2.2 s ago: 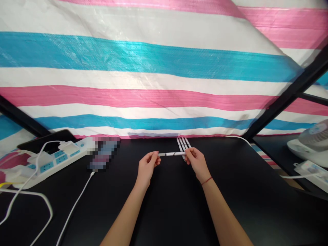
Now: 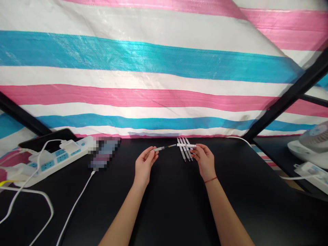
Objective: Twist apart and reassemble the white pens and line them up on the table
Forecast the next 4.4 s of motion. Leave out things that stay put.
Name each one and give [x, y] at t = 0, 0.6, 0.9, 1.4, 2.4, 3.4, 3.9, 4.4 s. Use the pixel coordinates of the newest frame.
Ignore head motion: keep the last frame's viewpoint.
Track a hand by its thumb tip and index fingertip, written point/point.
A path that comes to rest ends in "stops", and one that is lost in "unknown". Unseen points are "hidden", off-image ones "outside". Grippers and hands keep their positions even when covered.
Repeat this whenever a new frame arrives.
white pen: [176, 146] [174, 151] [174, 151] [173, 151] [173, 152] [176, 154] [181, 155] [180, 161]
left hand: [154, 151]/[153, 148] [159, 153]/[159, 149] [158, 153]/[158, 150] [157, 152]/[156, 150] [158, 153]/[158, 151] [162, 154]/[164, 157] [174, 165]/[175, 158] [180, 171]/[183, 168]
right hand: [197, 146]/[197, 145] [190, 149]/[190, 148] [190, 149]/[188, 153] [189, 148]/[187, 154] [188, 149]/[186, 154] [191, 149]/[189, 155] [185, 150]/[190, 142] [182, 154]/[183, 145]

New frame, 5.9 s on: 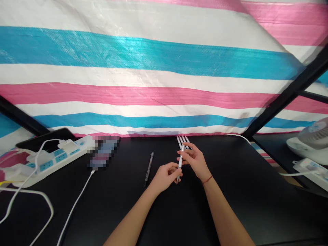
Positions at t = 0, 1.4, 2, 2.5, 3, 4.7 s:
white pen: [181, 161] [164, 147] [192, 145] stops
dark gray pen: [149, 169] [149, 169] [151, 162] [152, 158] [169, 160] [174, 155]
left hand: [181, 170]/[182, 170] [168, 158]/[168, 154] [156, 153]/[157, 151] [155, 158]/[151, 152] [168, 162]/[170, 159] [163, 154]/[165, 151]
right hand: [182, 153]/[183, 144] [172, 160]/[170, 162] [197, 152]/[196, 153] [196, 152]/[193, 152] [173, 158]/[171, 153] unknown

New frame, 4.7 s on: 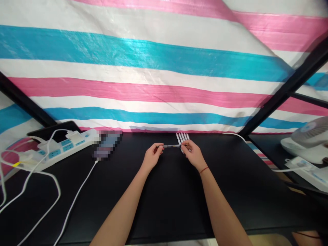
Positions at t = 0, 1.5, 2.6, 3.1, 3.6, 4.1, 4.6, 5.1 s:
dark gray pen: [172, 146] [171, 145] [172, 141] [171, 141] [172, 140] [175, 142] stops
left hand: [162, 146]/[164, 144] [159, 145]/[162, 145] [156, 143]/[158, 143] [156, 143]/[158, 142] [157, 144]/[156, 142] [160, 145]/[159, 144] stops

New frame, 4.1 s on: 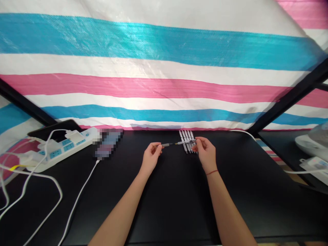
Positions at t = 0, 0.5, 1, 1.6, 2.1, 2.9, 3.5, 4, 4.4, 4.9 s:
dark gray pen: [178, 143] [178, 144] [176, 145] [175, 145] [175, 145] [181, 158] [179, 157] stops
left hand: [162, 146]/[161, 144] [164, 148]/[164, 146] [164, 147]/[162, 145] [163, 147]/[162, 145] [164, 148]/[163, 146] [181, 166]/[183, 164] [180, 164]/[182, 162] stops
right hand: [197, 139]/[196, 139] [193, 140]/[191, 140] [191, 142]/[191, 142] [191, 142]/[190, 143] [187, 146]/[186, 143] [183, 148]/[186, 139] stops

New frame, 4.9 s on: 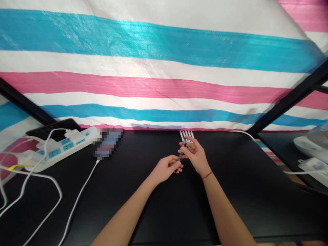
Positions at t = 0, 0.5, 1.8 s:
dark gray pen: [180, 156] [181, 155] [197, 134]
left hand: [181, 163]/[182, 162] [182, 163]/[182, 162] [172, 151]/[172, 148]
right hand: [183, 149]/[186, 139] [184, 149]/[186, 140] [196, 144]/[195, 145]

